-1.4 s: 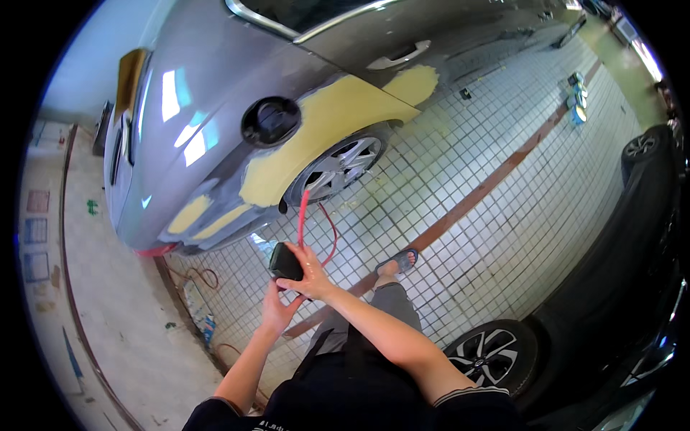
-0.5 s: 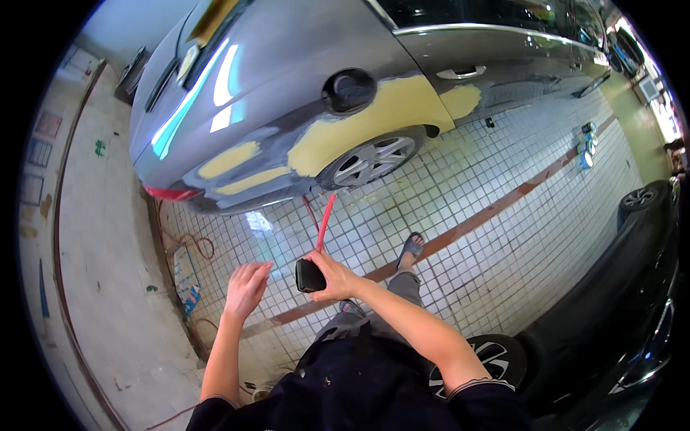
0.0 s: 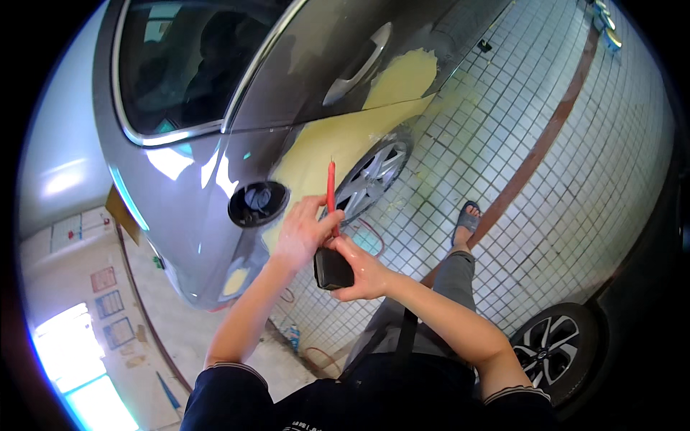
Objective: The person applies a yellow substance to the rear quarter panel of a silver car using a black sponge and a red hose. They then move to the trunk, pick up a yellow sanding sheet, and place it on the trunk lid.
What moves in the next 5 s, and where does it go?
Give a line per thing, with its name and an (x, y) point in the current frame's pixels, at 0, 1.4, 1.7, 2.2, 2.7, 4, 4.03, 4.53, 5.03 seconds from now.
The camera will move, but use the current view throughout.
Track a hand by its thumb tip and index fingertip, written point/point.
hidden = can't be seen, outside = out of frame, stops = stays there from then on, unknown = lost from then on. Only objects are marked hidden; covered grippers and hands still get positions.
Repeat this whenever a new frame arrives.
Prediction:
black sanding block: (333, 269) (401, 114) (399, 116) (404, 114) (402, 119) (407, 109) (410, 107) (395, 124) (411, 112)
red water hose: (331, 199) (351, 114) (350, 115) (345, 114) (342, 117) (344, 114) (344, 114) (349, 112) (354, 105)
left hand: (334, 236)/(339, 218) (356, 130)/(350, 116) (356, 133)/(349, 120) (349, 138)/(349, 121) (345, 139)/(347, 120) (349, 138)/(348, 117) (349, 138)/(347, 117) (355, 135)/(350, 117) (361, 133)/(354, 113)
right hand: (335, 296)/(322, 251) (396, 111)/(417, 113) (390, 121)/(413, 115) (392, 127)/(415, 109) (392, 128)/(415, 113) (400, 110)/(420, 109) (399, 112)/(419, 110) (389, 131)/(409, 116) (401, 122)/(423, 109)

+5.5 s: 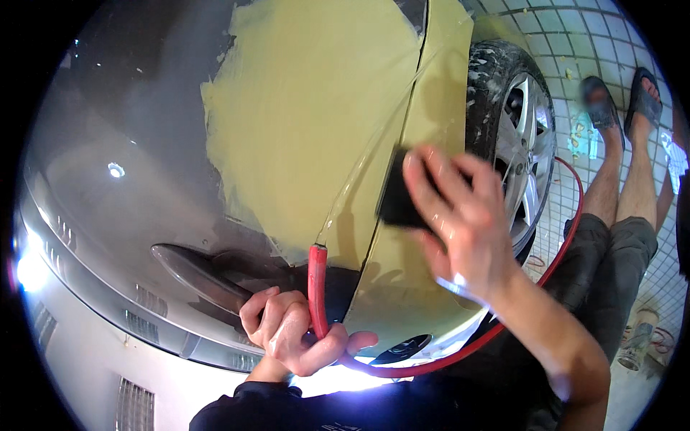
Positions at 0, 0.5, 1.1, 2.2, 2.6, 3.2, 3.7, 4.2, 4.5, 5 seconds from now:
black sanding block: (408, 194) (445, 100) (437, 118) (471, 92) (442, 373) hidden hidden hidden (646, 351) (508, 358)
red water hose: (317, 296) (319, 301) (322, 295) (325, 286) (329, 294) hidden hidden hidden hidden (394, 374)
silver car rear door: (189, 145) (189, 145) (189, 145) (189, 145) (189, 145) (128, 150) hidden hidden hidden hidden
left hand: (375, 329)/(327, 337) (377, 341)/(331, 343) (380, 337)/(330, 341) (378, 322)/(325, 329) (356, 296)/(332, 298) (245, 235)/(245, 223) unknown
right hand: (428, 231)/(410, 162) (446, 139)/(442, 69) (444, 165)/(437, 92) (455, 125)/(489, 65) (412, 392)/(430, 314) unknown

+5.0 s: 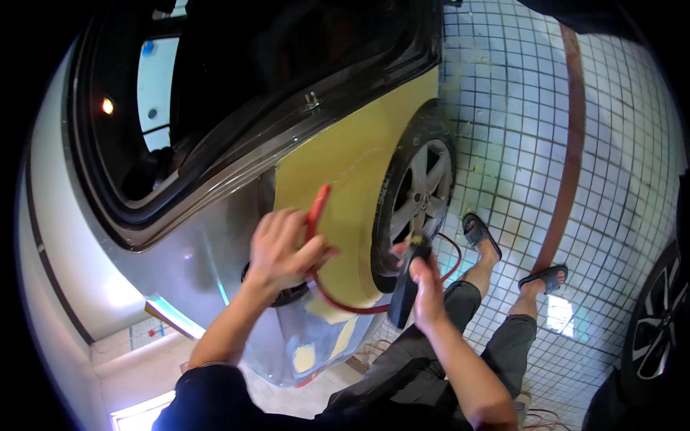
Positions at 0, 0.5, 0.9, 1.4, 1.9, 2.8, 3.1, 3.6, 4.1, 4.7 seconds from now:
black sanding block: (409, 282) (384, 148) (390, 114) (386, 97) (347, 125) (298, 165) (323, 139) (302, 169) (339, 119) (331, 115)
red water hose: (313, 226) (287, 219) (289, 214) (296, 223) (297, 234) (288, 239) (290, 239) (287, 243) (283, 239) (286, 234)
left hand: (338, 251)/(318, 237) (277, 240)/(257, 236) (277, 233)/(259, 233) (284, 235)/(260, 239) (283, 242)/(269, 244) (284, 249)/(269, 247) (283, 249)/(268, 246) (283, 256)/(265, 252) (283, 249)/(267, 244) (281, 247)/(271, 242)
right hand: (408, 261)/(407, 241) (370, 138)/(400, 124) (380, 126)/(390, 121) (371, 96)/(395, 78) (332, 131)/(366, 99) (292, 167)/(317, 127) (311, 142)/(340, 110) (294, 168)/(316, 127) (320, 122)/(342, 92) (312, 126)/(330, 93)

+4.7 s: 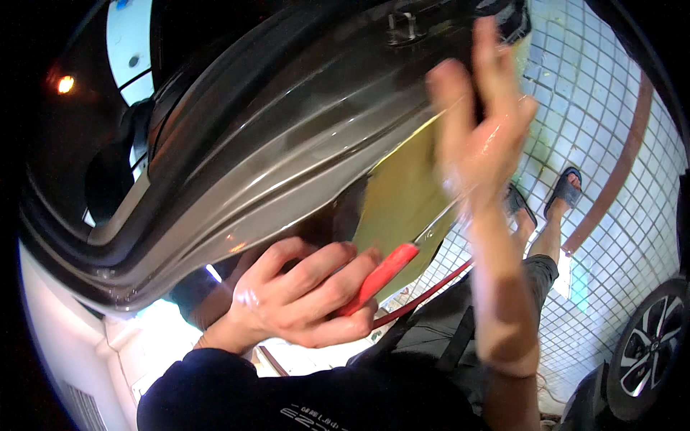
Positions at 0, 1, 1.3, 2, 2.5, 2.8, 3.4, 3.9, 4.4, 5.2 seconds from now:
black sanding block: (474, 75) (481, 121) (534, 33) (487, 72) (516, 30) (429, 93) (526, 21) (458, 77) (522, 23) (543, 136)
red water hose: (377, 280) (356, 273) (361, 270) (368, 272) (345, 253) (371, 266) (359, 270) (353, 276) (357, 268) (339, 249)
left hand: (367, 297)/(358, 304) (365, 299)/(359, 296) (367, 299)/(360, 298) (359, 294)/(359, 296) (356, 285)/(343, 287) (368, 288)/(353, 289) (365, 288)/(355, 289) (359, 287)/(353, 292) (355, 283)/(354, 289) (359, 281)/(363, 273)
right hand: (430, 84)/(475, 33) (463, 117)/(509, 82) (521, 34)/(540, 31) (462, 73)/(494, 33) (501, 33)/(524, 14) (408, 109)/(440, 44) (515, 31)/(535, 14) (439, 84)/(479, 33) (510, 31)/(527, 12) (533, 118)/(554, 87)

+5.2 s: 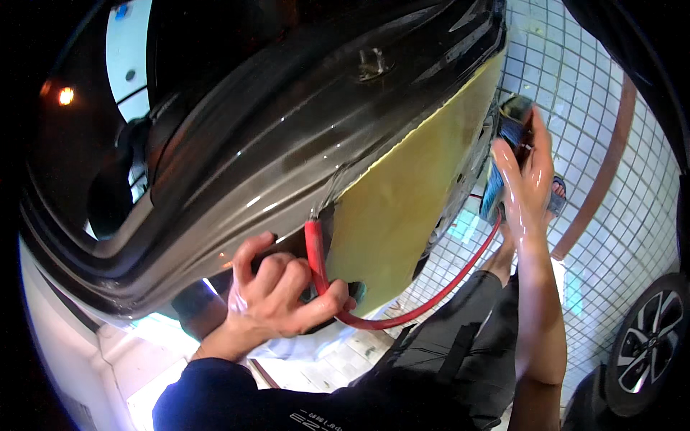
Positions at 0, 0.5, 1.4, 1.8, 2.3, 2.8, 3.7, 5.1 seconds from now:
black sanding block: (507, 154) (415, 219) (442, 183) (400, 226) (409, 215) (469, 137) (477, 217) (491, 340)
red water hose: (318, 264) (345, 258) (342, 268) (338, 269) (341, 275) (345, 286) (354, 253) (502, 307)
left hand: (337, 292)/(338, 285) (330, 287)/(339, 287) (340, 281)/(342, 289) (327, 282)/(340, 290) (333, 285)/(342, 293) (330, 283)/(337, 297) (333, 278)/(339, 285) (305, 250)/(188, 226)
right hand: (494, 138)/(519, 105) (410, 273)/(404, 163) (447, 257)/(430, 137) (409, 289)/(392, 166) (415, 270)/(405, 156) (455, 129)/(494, 103) (482, 210)/(487, 176) (507, 341)/(498, 315)

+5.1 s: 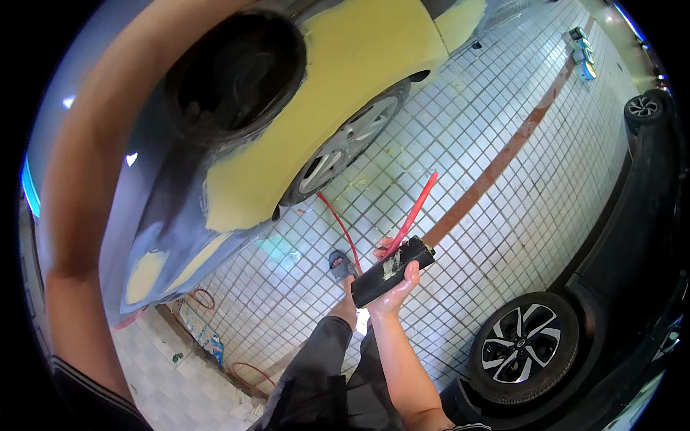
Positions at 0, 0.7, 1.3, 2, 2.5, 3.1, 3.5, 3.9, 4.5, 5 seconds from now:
black sanding block: (390, 273) (517, 165) (493, 142) (461, 33) (454, 36) (443, 29) (456, 35) stops
red water hose: (408, 224) (514, 119) (453, 106) (469, 96) (496, 79) (493, 84) (494, 82) (490, 82) stops
silver car rear door: (458, 16) (485, 41) stops
right hand: (419, 263)/(396, 243) (513, 176)/(515, 143) (503, 154)/(479, 128) (462, 39)/(457, 34) (456, 38)/(448, 40) stops

